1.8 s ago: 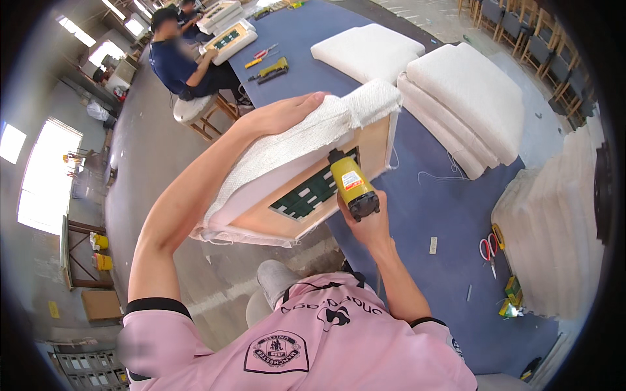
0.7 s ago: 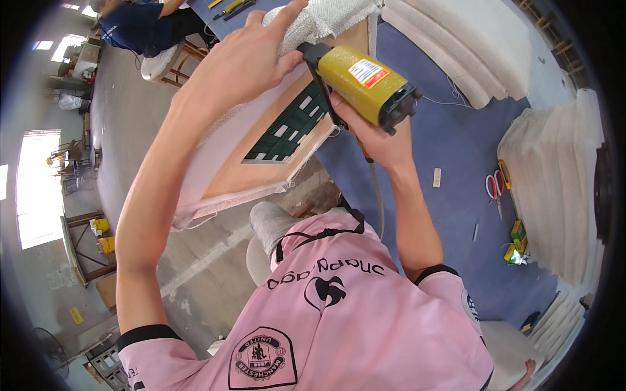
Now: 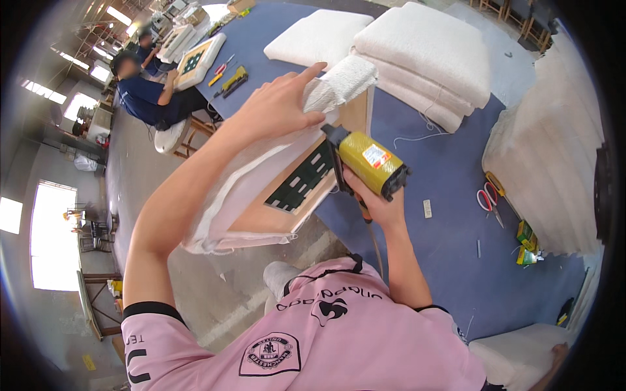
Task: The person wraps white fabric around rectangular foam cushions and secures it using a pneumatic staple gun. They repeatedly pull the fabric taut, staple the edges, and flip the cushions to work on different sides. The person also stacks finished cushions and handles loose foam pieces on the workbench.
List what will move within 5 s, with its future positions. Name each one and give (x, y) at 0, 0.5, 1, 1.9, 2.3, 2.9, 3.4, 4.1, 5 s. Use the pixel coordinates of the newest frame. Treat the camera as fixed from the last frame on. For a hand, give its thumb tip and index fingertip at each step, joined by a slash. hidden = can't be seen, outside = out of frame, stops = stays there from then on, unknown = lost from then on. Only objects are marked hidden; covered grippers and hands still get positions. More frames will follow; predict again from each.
white upholstered seat cushion with wooden frame: (284, 164) (275, 159) (275, 159) (279, 162) (276, 161) (294, 136) (293, 136) (295, 145) (286, 143)
yellow and black pneumatic staple gun: (368, 161) (320, 186) (305, 184) (323, 147) (321, 156) (355, 153) (324, 161) (348, 136) (318, 177)
left hand: (320, 118)/(319, 67) (272, 91)/(274, 114) (280, 101)/(279, 82) (270, 133)/(282, 92) (272, 138)/(288, 87) (324, 88)/(316, 65) (298, 83)/(291, 72) (295, 114)/(309, 74) (268, 94)/(269, 101)
right hand: (341, 175)/(347, 161) (316, 202)/(313, 173) (298, 193)/(300, 178) (305, 164)/(311, 155) (304, 172)/(313, 159) (337, 169)/(343, 160) (320, 176)/(320, 152) (325, 152)/(332, 141) (309, 189)/(312, 174)

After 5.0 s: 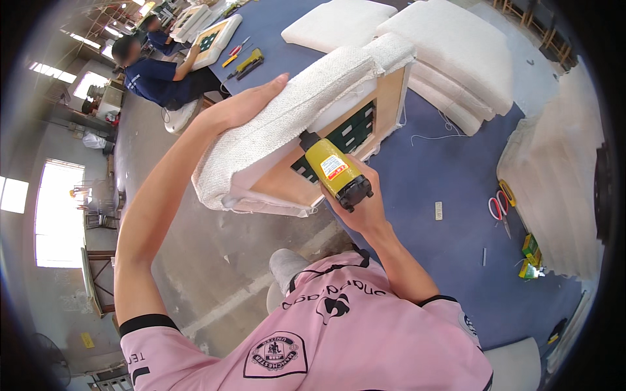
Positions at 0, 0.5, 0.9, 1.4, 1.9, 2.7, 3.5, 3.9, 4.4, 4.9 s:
white upholstered seat cushion with wooden frame: (303, 132) (309, 135) (305, 144) (313, 139) (313, 129) (298, 129) (303, 130) (293, 132) stops
yellow and black pneumatic staple gun: (335, 171) (341, 171) (370, 146) (355, 148) (341, 161) (332, 160) (334, 161) (319, 179) (311, 193) (323, 182)
left hand: (287, 79)/(287, 86) (314, 100)/(310, 73) (302, 112)/(322, 76) (300, 120)/(320, 74) (290, 130)/(309, 73) (285, 118)/(295, 82) (278, 137)/(303, 86) (263, 122)/(262, 82) (265, 119)/(264, 99) (265, 137)/(278, 98)
right hand: (324, 184)/(328, 168) (327, 190)/(335, 172) (338, 166)/(343, 154) (331, 167)/(338, 153) (323, 182)/(331, 166) (319, 184)/(323, 169) (313, 186)/(320, 173) (311, 198)/(311, 175) (300, 202)/(302, 186) (303, 204)/(308, 186)

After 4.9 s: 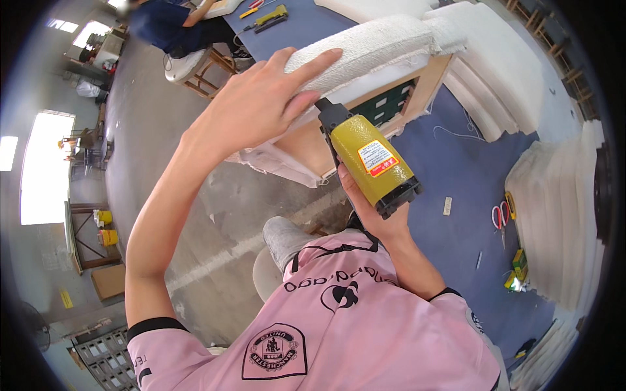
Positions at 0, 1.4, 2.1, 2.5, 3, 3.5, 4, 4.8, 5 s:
white upholstered seat cushion with wooden frame: (342, 98) (336, 99) (346, 96) (340, 104) (345, 101) (362, 117) (436, 198) (370, 124) (368, 122)
yellow and black pneumatic staple gun: (368, 158) (330, 183) (321, 186) (347, 162) (320, 173) (420, 206) (427, 214) (437, 227) (437, 227)
left hand: (308, 93)/(336, 52) (286, 77)/(282, 43) (290, 103)/(300, 63) (277, 115)/(301, 63) (264, 126)/(303, 60) (283, 206)/(287, 170) (405, 188)/(412, 175) (360, 117)/(359, 101) (367, 122)/(366, 104)
right hand: (341, 180)/(351, 160) (319, 192)/(322, 171) (311, 199)/(312, 166) (319, 186)/(326, 163) (301, 184)/(308, 169) (408, 208)/(418, 201) (488, 237)/(508, 222) (389, 148)/(404, 132) (383, 154)/(397, 137)

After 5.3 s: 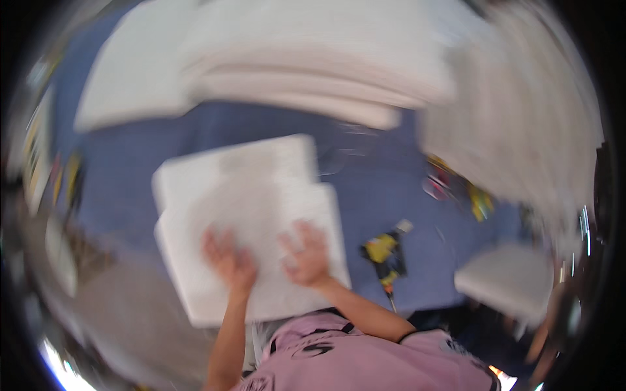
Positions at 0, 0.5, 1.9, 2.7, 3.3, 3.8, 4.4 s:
white upholstered seat cushion with wooden frame: (250, 230) (274, 232) (268, 192) (265, 201) (262, 201) (274, 230) (280, 142)
round gray-topped stool: outside outside (311, 372) (314, 353) (327, 343) stops
left hand: (245, 246)/(228, 227) (247, 210)/(232, 191) (206, 224)/(201, 211) (206, 236)/(187, 219) (232, 147)/(215, 125) (229, 127)/(217, 120) (101, 101)/(114, 95)
right hand: (287, 259)/(285, 232) (334, 239)/(342, 235) (286, 354)/(286, 350) (298, 343)/(298, 339) (255, 306)/(256, 297) (253, 295)/(250, 288) (324, 323)/(357, 277)

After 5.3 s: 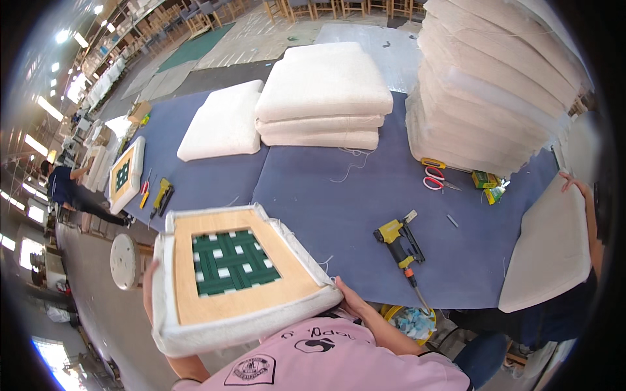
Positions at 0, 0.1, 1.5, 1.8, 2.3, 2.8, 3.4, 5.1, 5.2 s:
white upholstered seat cushion with wooden frame: (235, 276) (239, 272) (303, 72) (304, 70) (311, 80) (310, 65) stops
left hand: (151, 272)/(157, 258) (161, 270)/(167, 258) (249, 90)/(241, 88) (232, 109)/(235, 109) (243, 132)/(247, 134) (299, 197)/(301, 196) (327, 254)/(329, 252) (370, 203)/(380, 218) (371, 206)/(380, 223)
right hand: (331, 283)/(319, 285) (324, 279)/(319, 272) (375, 75)/(384, 76) (394, 81)/(396, 86) (385, 108)/(388, 113) (339, 265)/(342, 264) (364, 305)/(362, 303) (396, 253)/(405, 246) (404, 261)/(411, 259)

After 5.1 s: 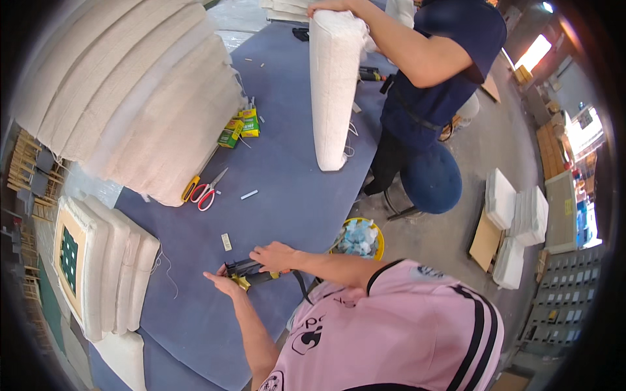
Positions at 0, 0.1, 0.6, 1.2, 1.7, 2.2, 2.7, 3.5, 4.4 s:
yellow and black pneumatic staple gun: (249, 272) (255, 272) (254, 290) (257, 280) (260, 271) (258, 280) (257, 274) (260, 278) (262, 280)
silver strip of staples: (248, 195) (248, 195) (252, 204) (257, 214) (248, 236) (244, 277) (249, 272) (251, 275) (253, 277)
left hand: (206, 270)/(226, 262) (208, 272)/(230, 265) (207, 293)/(229, 293) (208, 283)/(227, 284) (208, 274)/(228, 273) (217, 280)/(239, 281) stops
right hand: (260, 268)/(258, 256) (270, 266)/(274, 254) (249, 204)/(244, 193) (262, 212)/(262, 211) (255, 237)/(256, 237) (257, 275)/(260, 269) (248, 256)/(253, 251) (270, 261)/(271, 259) (320, 269)/(311, 259)

